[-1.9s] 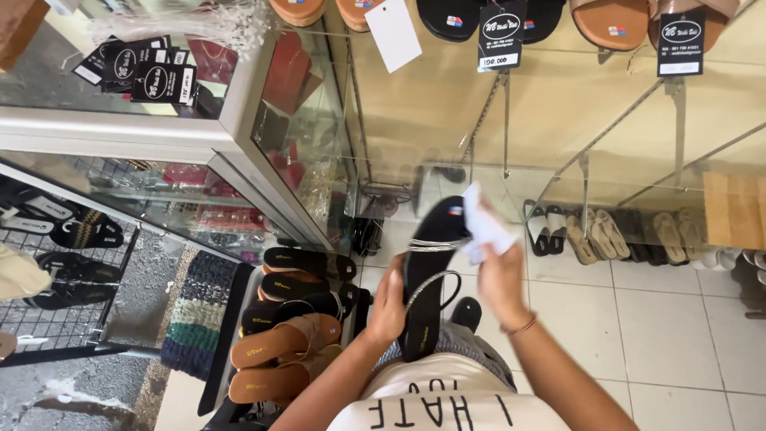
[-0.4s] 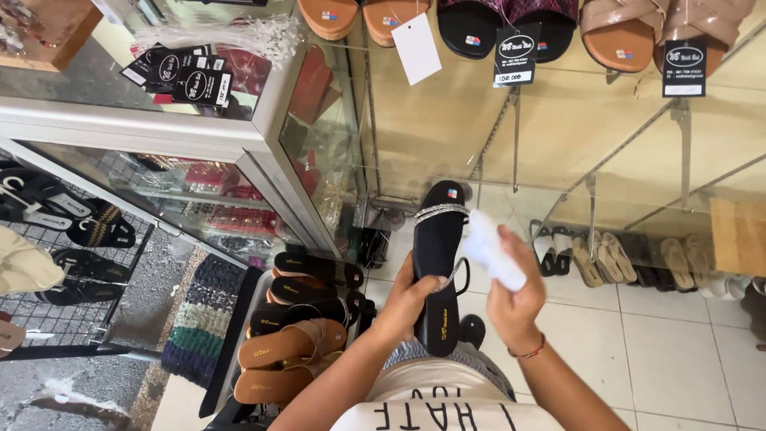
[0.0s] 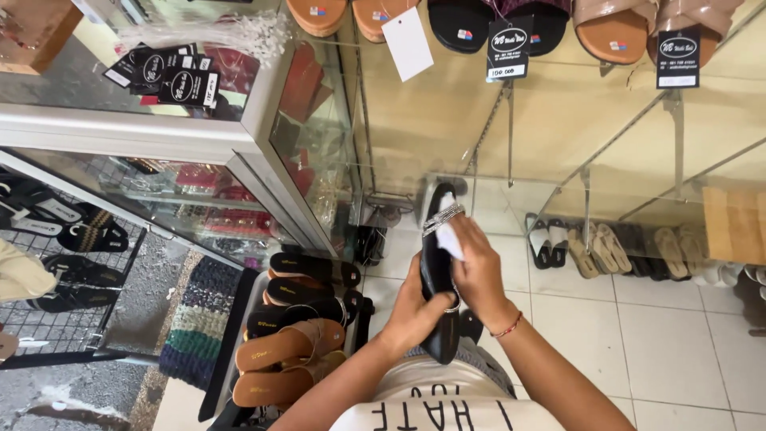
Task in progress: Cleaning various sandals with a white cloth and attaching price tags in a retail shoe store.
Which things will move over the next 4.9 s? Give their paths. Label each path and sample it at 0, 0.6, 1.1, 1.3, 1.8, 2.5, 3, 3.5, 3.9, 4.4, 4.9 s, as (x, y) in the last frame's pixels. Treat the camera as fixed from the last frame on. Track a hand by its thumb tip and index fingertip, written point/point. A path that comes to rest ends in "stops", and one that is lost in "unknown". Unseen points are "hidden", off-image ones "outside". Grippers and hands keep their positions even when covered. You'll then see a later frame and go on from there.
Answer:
black sandal with rhinestone straps: (439, 271) (438, 258) (403, 233) (401, 232) (439, 244) (435, 281) (415, 268) (425, 250) (420, 252) (440, 281) (438, 274)
white cloth: (450, 238) (456, 232) (445, 261) (423, 278) (484, 258) (446, 229) (485, 282) (428, 306) (431, 296) (446, 265) (434, 257)
left hand: (451, 298)/(437, 248) (402, 251)/(418, 251) (376, 223)/(410, 217) (396, 222)/(413, 224) (408, 238)/(427, 234) (439, 300)/(449, 266) (418, 268)/(395, 255) (393, 250)/(436, 263) (407, 246)/(436, 261) (443, 298)/(443, 267) (442, 296)/(441, 270)
right hand: (457, 253)/(447, 220) (461, 253)/(445, 233) (456, 283)/(436, 262) (431, 310)/(409, 294) (460, 271)/(459, 249) (454, 253)/(445, 214) (482, 297)/(475, 272) (430, 328)/(412, 312) (447, 312)/(418, 299) (468, 290)/(436, 258) (436, 282)/(423, 245)

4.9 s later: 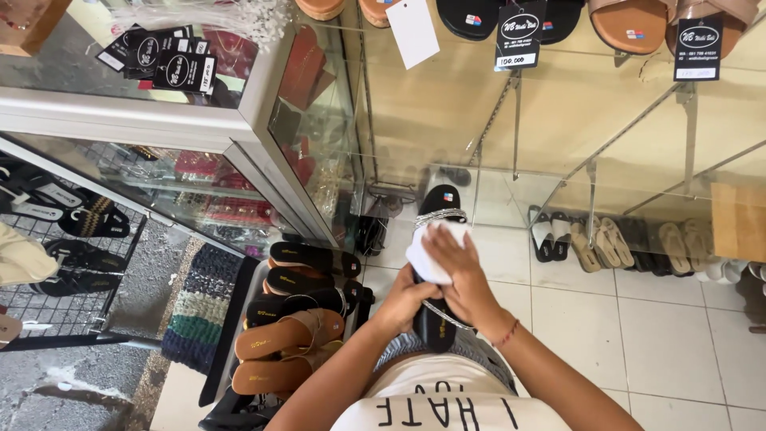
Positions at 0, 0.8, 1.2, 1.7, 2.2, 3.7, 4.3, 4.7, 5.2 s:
black sandal with rhinestone straps: (438, 268) (439, 265) (392, 233) (381, 233) (392, 241) (443, 274) (443, 264) (471, 243) (476, 177)
white cloth: (433, 251) (446, 247) (447, 299) (445, 315) (431, 285) (509, 232) (469, 249) (521, 238) (523, 255)
left hand: (441, 290)/(441, 264) (409, 245)/(434, 250) (358, 225)/(396, 222) (353, 219)/(378, 218) (368, 222)/(392, 226) (448, 279)/(448, 278) (422, 239)/(427, 252) (446, 215)/(470, 235) (447, 160)/(482, 169)
right hand: (436, 276)/(423, 239) (449, 268)/(436, 241) (443, 323)/(439, 292) (453, 323)/(429, 309) (435, 307)/(413, 289) (508, 234)/(504, 217) (483, 276)/(453, 248) (527, 252)/(527, 222) (523, 288)/(517, 267)

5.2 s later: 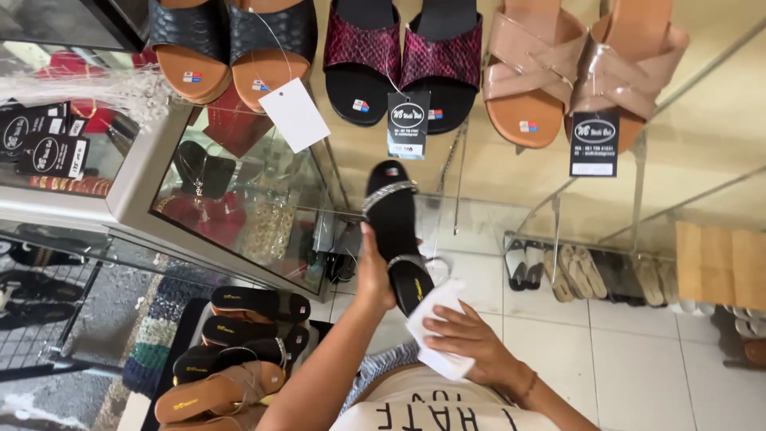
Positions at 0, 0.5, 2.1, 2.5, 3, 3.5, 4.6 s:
black sandal with rhinestone straps: (399, 239) (422, 226) outside outside outside outside outside
white cloth: (439, 328) (442, 279) outside outside outside outside hidden
left hand: (364, 223)/(408, 228) (396, 233)/(430, 237) (564, 281)/(571, 244) (536, 275)/(540, 241) (639, 396)/(651, 391) (725, 422)/(740, 416) (539, 275)/(534, 272)
right hand: (439, 365)/(430, 343) (456, 291)/(433, 278) outside outside outside outside unknown

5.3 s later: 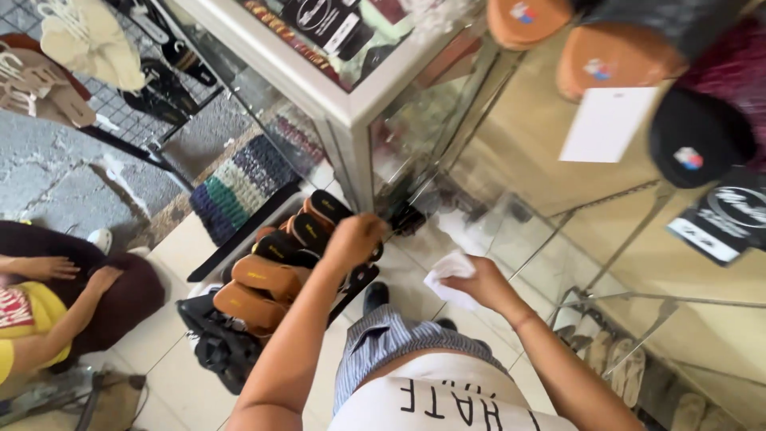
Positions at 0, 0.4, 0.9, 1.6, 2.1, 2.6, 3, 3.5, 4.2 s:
black sandal with rhinestone straps: (293, 253) (293, 253) (298, 226) (330, 198) (442, 269) (576, 277) (615, 306) (640, 378) (639, 367)
white cloth: (451, 280) (377, 279) (353, 270) (373, 238) (495, 291) (556, 357) (593, 409) (639, 390) (630, 383)
left hand: (385, 229)/(384, 228) (320, 220)/(317, 220) (316, 261)/(312, 243) (317, 258)/(322, 243) (428, 289)/(440, 261) (543, 260)/(562, 284) (590, 289)/(599, 303) (606, 409)/(604, 360) (616, 408)/(610, 353)
right hand: (449, 276)/(446, 265) (385, 284)/(380, 277) (347, 263)/(348, 265) (381, 236)/(380, 238) (502, 290)/(499, 288) (560, 367)/(557, 345) (600, 417)/(596, 400) (632, 417)/(644, 394) (624, 400)/(627, 374)

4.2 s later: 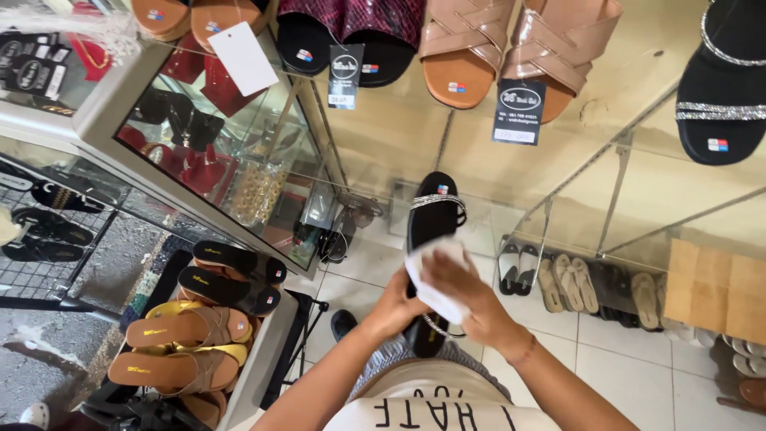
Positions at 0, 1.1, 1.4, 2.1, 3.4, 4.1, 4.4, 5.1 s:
black sandal with rhinestone straps: (431, 261) (433, 245) (419, 239) (422, 243) (434, 266) (417, 279) (410, 288) (425, 265)
white cloth: (438, 279) (470, 281) (440, 297) (462, 279) (475, 216) (447, 260) (460, 258) (435, 255)
left hand: (439, 305)/(434, 266) (419, 246)/(426, 232) (405, 234)/(425, 232) (422, 232)/(445, 240) (426, 291)/(435, 263) (415, 309)/(420, 275) (404, 313)/(414, 288) (432, 294)/(429, 266)
right hand: (445, 296)/(428, 272) (477, 286)/(471, 257) (452, 320)/(428, 291) (455, 290)/(455, 269) (490, 228)/(489, 200) (453, 271)/(442, 246) (459, 275)/(444, 262) (443, 268)/(433, 234)

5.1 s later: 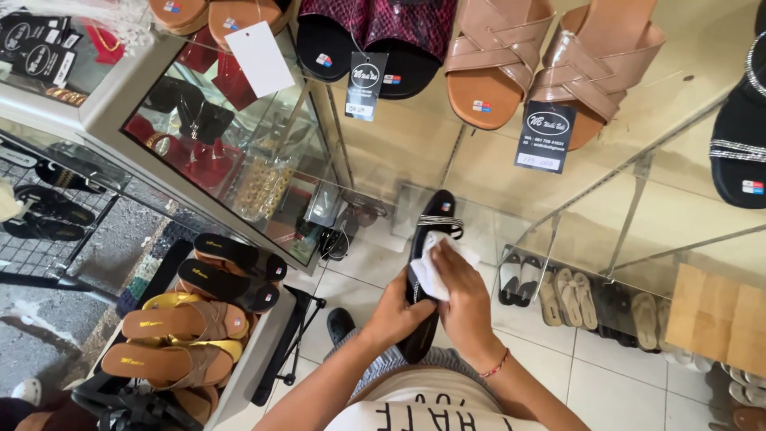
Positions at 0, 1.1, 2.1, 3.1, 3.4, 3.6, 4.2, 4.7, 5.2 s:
black sandal with rhinestone straps: (427, 275) (425, 250) (404, 235) (446, 294) (419, 292) (418, 290) (457, 273) (404, 256) (411, 269)
white cloth: (438, 265) (492, 287) (448, 298) (506, 239) (451, 311) (499, 330) (463, 290) (509, 288) (483, 285)
left hand: (432, 304)/(431, 274) (435, 281)/(421, 246) (403, 235)/(416, 239) (430, 274)/(432, 273) (415, 271)/(442, 276) (409, 271)/(442, 275) (428, 254)/(460, 268) (404, 258)/(423, 260) (401, 287)/(429, 282)
right hand: (445, 278)/(437, 243) (495, 298)/(496, 275) (449, 328)/(427, 305) (491, 254)/(494, 235) (451, 320)/(447, 296) (497, 338)/(498, 314) (450, 319)/(452, 293) (525, 293)/(514, 275) (493, 279)/(484, 261)

